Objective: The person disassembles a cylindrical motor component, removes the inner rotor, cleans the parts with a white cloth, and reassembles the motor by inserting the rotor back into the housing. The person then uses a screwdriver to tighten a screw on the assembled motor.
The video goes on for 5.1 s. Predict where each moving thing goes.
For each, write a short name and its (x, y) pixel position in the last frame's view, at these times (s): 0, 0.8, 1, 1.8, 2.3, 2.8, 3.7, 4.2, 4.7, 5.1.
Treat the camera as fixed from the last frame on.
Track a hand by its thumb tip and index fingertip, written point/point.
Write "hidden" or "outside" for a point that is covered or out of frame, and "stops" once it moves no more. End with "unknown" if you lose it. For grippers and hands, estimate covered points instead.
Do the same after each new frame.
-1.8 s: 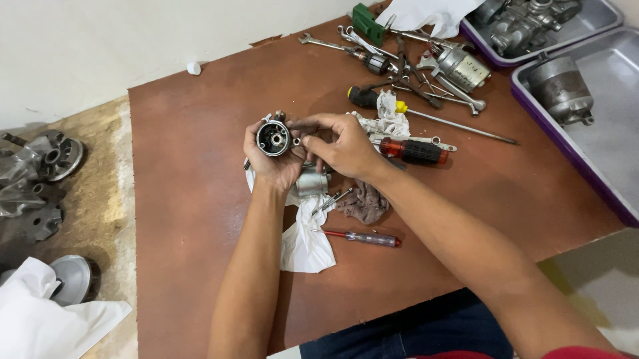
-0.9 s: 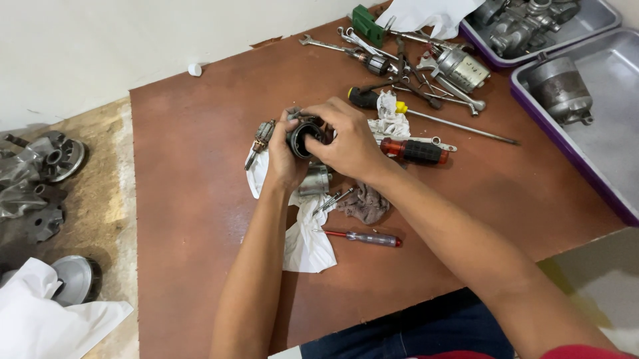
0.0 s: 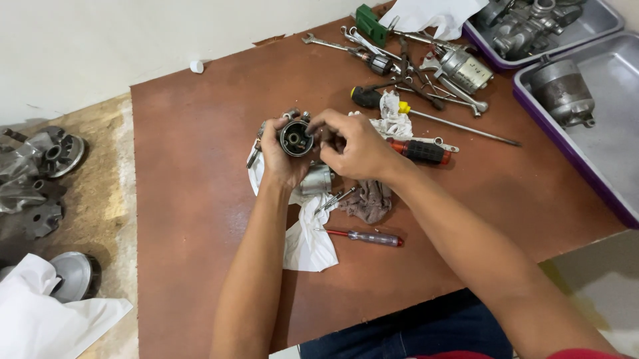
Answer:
round metal motor end cap: (297, 137) (304, 142) (304, 140) (286, 134) (282, 135) (280, 130) (291, 131) stops
ribbed motor rotor with shaft: (379, 63) (379, 63) (379, 63) (375, 60) (373, 59) (347, 88) (313, 141) stops
left hand: (279, 115)/(293, 120) (299, 120)/(305, 106) (295, 118)/(302, 109) (270, 118)/(285, 111) (256, 113)/(281, 112) (245, 111)/(281, 110) (247, 109)/(285, 111) (249, 108)/(289, 112) (250, 109)/(284, 109) (251, 111)/(277, 105)
right hand: (324, 145)/(308, 129) (336, 161)/(303, 141) (330, 159)/(310, 144) (373, 71)/(387, 63) (377, 71)/(386, 64) (346, 100)/(345, 73) (320, 149)/(313, 129) (319, 149)/(309, 137) (317, 152)/(312, 139) (313, 152)/(309, 138)

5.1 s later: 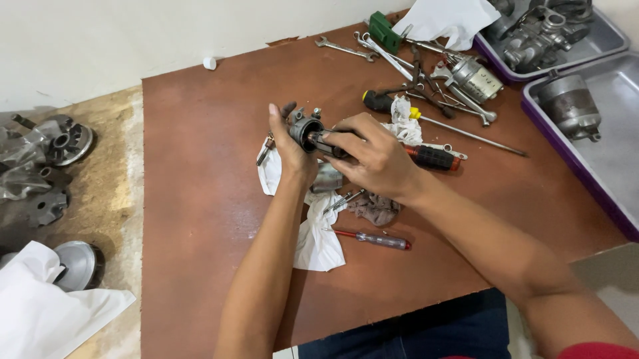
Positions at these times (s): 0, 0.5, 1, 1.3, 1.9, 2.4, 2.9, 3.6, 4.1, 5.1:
round metal motor end cap: (306, 132) (304, 131) (305, 131) (306, 131) (316, 128) (306, 131) (320, 130) (267, 120) (262, 123) (264, 124)
ribbed motor rotor with shaft: (329, 144) (325, 146) (325, 147) (327, 147) (340, 142) (328, 144) (339, 145) (286, 128) (280, 128) (279, 134)
silver cylindrical motor housing: (327, 178) (327, 178) (327, 178) (327, 178) (327, 178) (327, 178) (327, 178) (327, 178) (330, 177) (343, 155)
left hand: (267, 108)/(292, 103) (269, 110)/(284, 101) (270, 113)/(278, 100) (273, 112)/(277, 99) (263, 111)/(275, 68) (268, 109)/(300, 111) (296, 98)/(310, 119) (228, 111)/(261, 104) (223, 114)/(250, 110) (222, 114)/(256, 106)
right hand: (329, 152)/(326, 138) (321, 158)/(328, 141) (320, 157)/(328, 140) (321, 155)/(333, 138) (326, 157)/(345, 110) (322, 153)/(328, 128) (326, 151)/(339, 126) (341, 167)/(335, 139) (335, 194)/(322, 160) (342, 183)/(340, 139)

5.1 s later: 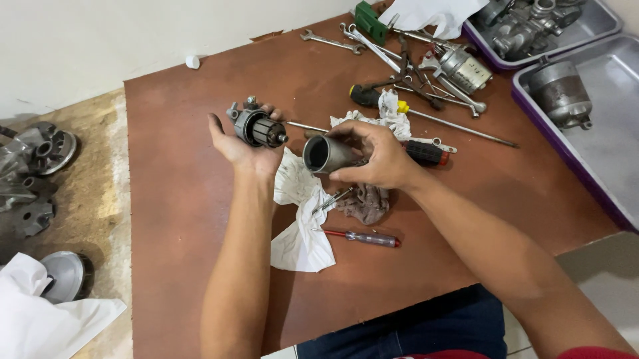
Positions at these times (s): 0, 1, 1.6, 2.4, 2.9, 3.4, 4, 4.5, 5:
ribbed motor rotor with shaft: (267, 132) (273, 135) (274, 136) (274, 137) (278, 139) (282, 139) (280, 139) stops
silver cylindrical motor housing: (330, 154) (334, 160) (335, 163) (337, 147) (336, 148) (334, 152) (338, 149) (342, 162) (340, 154)
left hand: (205, 114)/(240, 104) (209, 111)/(245, 99) (208, 110)/(246, 97) stops
right hand: (331, 181)/(328, 136) (332, 184)/(329, 140) (334, 183)/(332, 142) (334, 174)/(339, 127) (331, 173)/(337, 130) (324, 172)/(339, 134) (336, 167)/(335, 131) (353, 187)/(336, 137) (357, 163)/(332, 139)

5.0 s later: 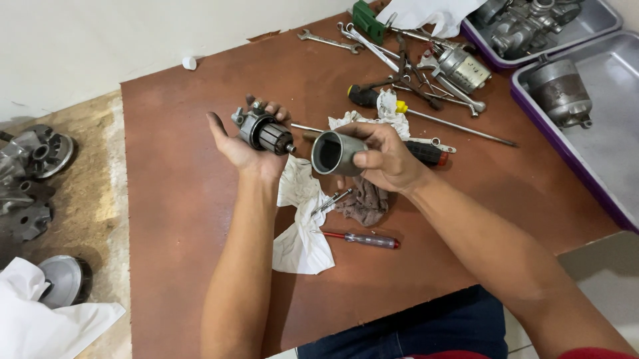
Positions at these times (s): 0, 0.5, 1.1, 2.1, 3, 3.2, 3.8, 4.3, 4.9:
round metal motor end cap: (255, 127) (256, 126) (257, 127) (270, 129) (243, 129) (245, 130) (258, 133) (267, 132) (256, 130)
ribbed motor rotor with shaft: (275, 139) (277, 141) (279, 141) (292, 143) (271, 143) (272, 144) (287, 146) (294, 143) (286, 141)
silver cylindrical motor housing: (337, 154) (336, 160) (333, 157) (326, 155) (333, 163) (330, 164) (327, 161) (325, 161) (338, 156)
left hand: (207, 113)/(247, 96) (201, 110)/(246, 91) (199, 112)/(244, 92) (213, 114)/(254, 102) (172, 115)/(222, 90) (172, 117)/(221, 90) (180, 119)/(231, 90) (197, 117)/(238, 104) (196, 120)/(237, 107)
right hand: (355, 162)/(330, 138) (355, 161)/(328, 141) (345, 157)/(323, 138) (317, 169)/(335, 142) (340, 191)/(332, 143) (334, 193)/(330, 148) (324, 185)/(330, 146) (318, 184)/(329, 147) (332, 174)/(333, 137)

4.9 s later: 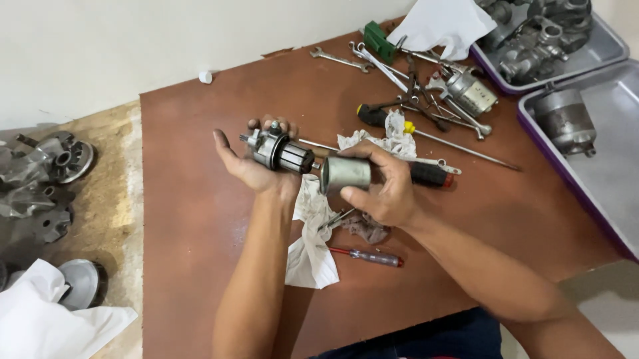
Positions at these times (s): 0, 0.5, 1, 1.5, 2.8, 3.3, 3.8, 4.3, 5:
round metal motor end cap: (268, 147) (261, 114) (269, 104) (250, 100) (243, 89) (252, 95) (252, 93) (253, 95) (236, 81)
ribbed motor rotor with shaft: (296, 158) (292, 120) (297, 109) (280, 101) (275, 87) (282, 93) (282, 94) (284, 97) (267, 75)
silver cylindrical motor housing: (345, 176) (337, 113) (337, 107) (331, 89) (319, 84) (320, 89) (314, 89) (316, 94) (322, 87)
left hand: (212, 135)/(251, 125) (203, 109)/(236, 98) (216, 94)/(243, 89) (193, 98)/(219, 90) (184, 89)/(212, 75) (192, 99)/(219, 86) (198, 89)/(225, 85) (201, 83)/(225, 87) (182, 82)/(209, 83)
right hand: (339, 193)/(341, 156) (354, 107)/(329, 86) (337, 104)/(325, 84) (341, 87)/(322, 67) (335, 98)/(314, 73) (309, 113)/(311, 76) (298, 111)/(304, 77) (308, 111)/(304, 82) (334, 100)/(323, 69)

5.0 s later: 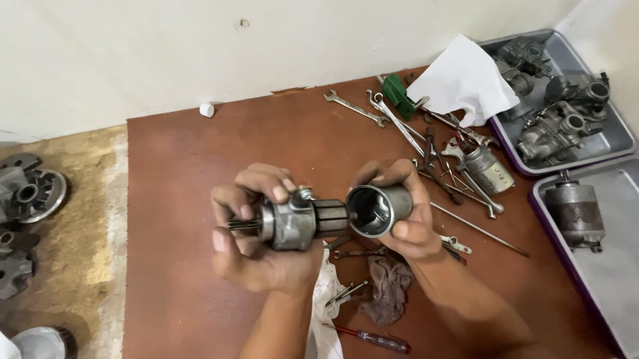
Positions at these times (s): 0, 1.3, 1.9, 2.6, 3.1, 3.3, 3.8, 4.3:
round metal motor end cap: (290, 222) (262, 185) (279, 187) (279, 203) (287, 208) (294, 210) (310, 211) (337, 209)
ribbed motor rotor with shaft: (330, 218) (289, 195) (294, 206) (320, 212) (327, 214) (335, 217) (348, 215) (301, 199)
silver cylindrical motor housing: (379, 207) (394, 234) (378, 248) (385, 210) (380, 214) (372, 221) (387, 219) (381, 214)
left hand: (221, 232)/(251, 217) (227, 168)/(250, 155) (253, 160)/(271, 162) (228, 189)/(255, 191) (232, 197)/(260, 198) (238, 200)/(266, 200) (273, 200)/(278, 199) (303, 207)/(306, 200)
right hand: (394, 229)/(382, 184) (368, 248)/(395, 200) (355, 262)/(377, 221) (396, 217)/(375, 177) (383, 221)/(366, 183) (369, 227)/(355, 192) (375, 236)/(372, 189) (366, 227)/(365, 189)

